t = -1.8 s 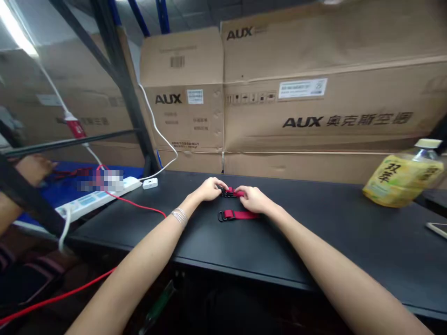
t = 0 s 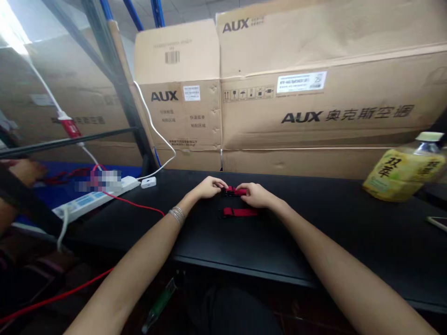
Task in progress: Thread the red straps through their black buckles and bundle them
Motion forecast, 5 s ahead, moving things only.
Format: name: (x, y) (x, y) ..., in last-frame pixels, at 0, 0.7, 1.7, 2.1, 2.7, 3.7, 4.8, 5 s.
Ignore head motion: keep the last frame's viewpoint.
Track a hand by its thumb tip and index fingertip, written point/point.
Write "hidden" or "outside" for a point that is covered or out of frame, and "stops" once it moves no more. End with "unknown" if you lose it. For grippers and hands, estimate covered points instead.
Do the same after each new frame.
right hand: (245, 198)/(236, 191) (243, 200)/(235, 191) (243, 196)/(240, 187) (244, 196)/(243, 192) stops

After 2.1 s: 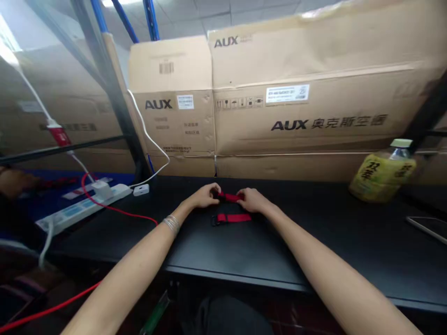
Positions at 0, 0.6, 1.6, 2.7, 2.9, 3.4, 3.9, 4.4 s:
left hand: (219, 203)/(220, 195) (218, 203)/(222, 191) (216, 203)/(223, 192) (218, 202)/(223, 191) (219, 192)/(220, 187) stops

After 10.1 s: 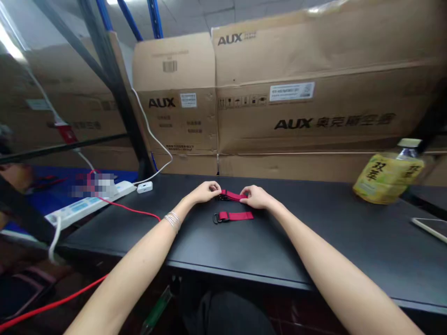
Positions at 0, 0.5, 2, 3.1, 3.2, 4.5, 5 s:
left hand: (223, 192)/(221, 193) (223, 192)/(221, 191) (224, 193)/(227, 192) (226, 201)/(226, 195) stops

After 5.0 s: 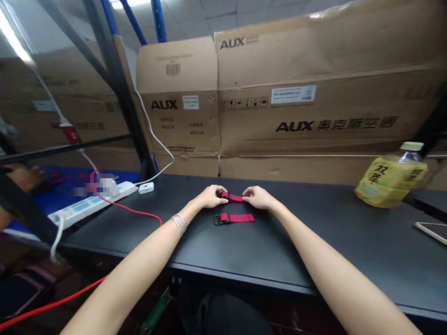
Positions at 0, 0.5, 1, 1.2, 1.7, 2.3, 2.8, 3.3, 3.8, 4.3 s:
red strap with black buckle: (235, 219) (235, 219) (235, 219) (235, 219) (235, 219) (235, 219) (235, 219) (235, 219) (233, 219) (228, 209)
left hand: (228, 202)/(227, 195) (227, 204)/(227, 195) (227, 204)/(226, 195) (228, 204)/(226, 195) (228, 204)/(227, 195) (224, 205)/(227, 194) (223, 204)/(227, 193) (218, 204)/(227, 192) (213, 191)/(219, 185) (217, 192)/(223, 191)
right hand: (244, 199)/(244, 197) (244, 199)/(244, 199) (243, 199)/(243, 199) (243, 199)/(243, 198) (242, 198)/(243, 198) (243, 197)/(243, 198) (243, 197)/(243, 198) (244, 198)/(246, 195) (237, 220)/(236, 218) (232, 209)/(231, 207)

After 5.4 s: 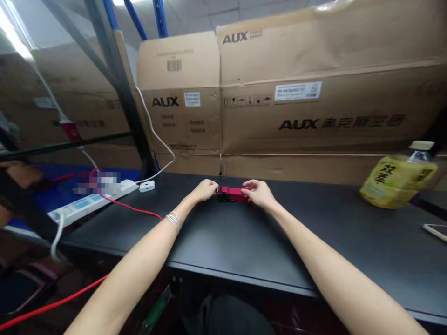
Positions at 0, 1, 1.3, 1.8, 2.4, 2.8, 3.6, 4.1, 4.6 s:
left hand: (217, 188)/(218, 193) (216, 193)/(221, 191) (221, 203)/(226, 188) (226, 203)/(229, 188) stops
right hand: (242, 190)/(243, 187) (253, 195)/(247, 191) (253, 205)/(246, 192) (244, 203)/(241, 196) stops

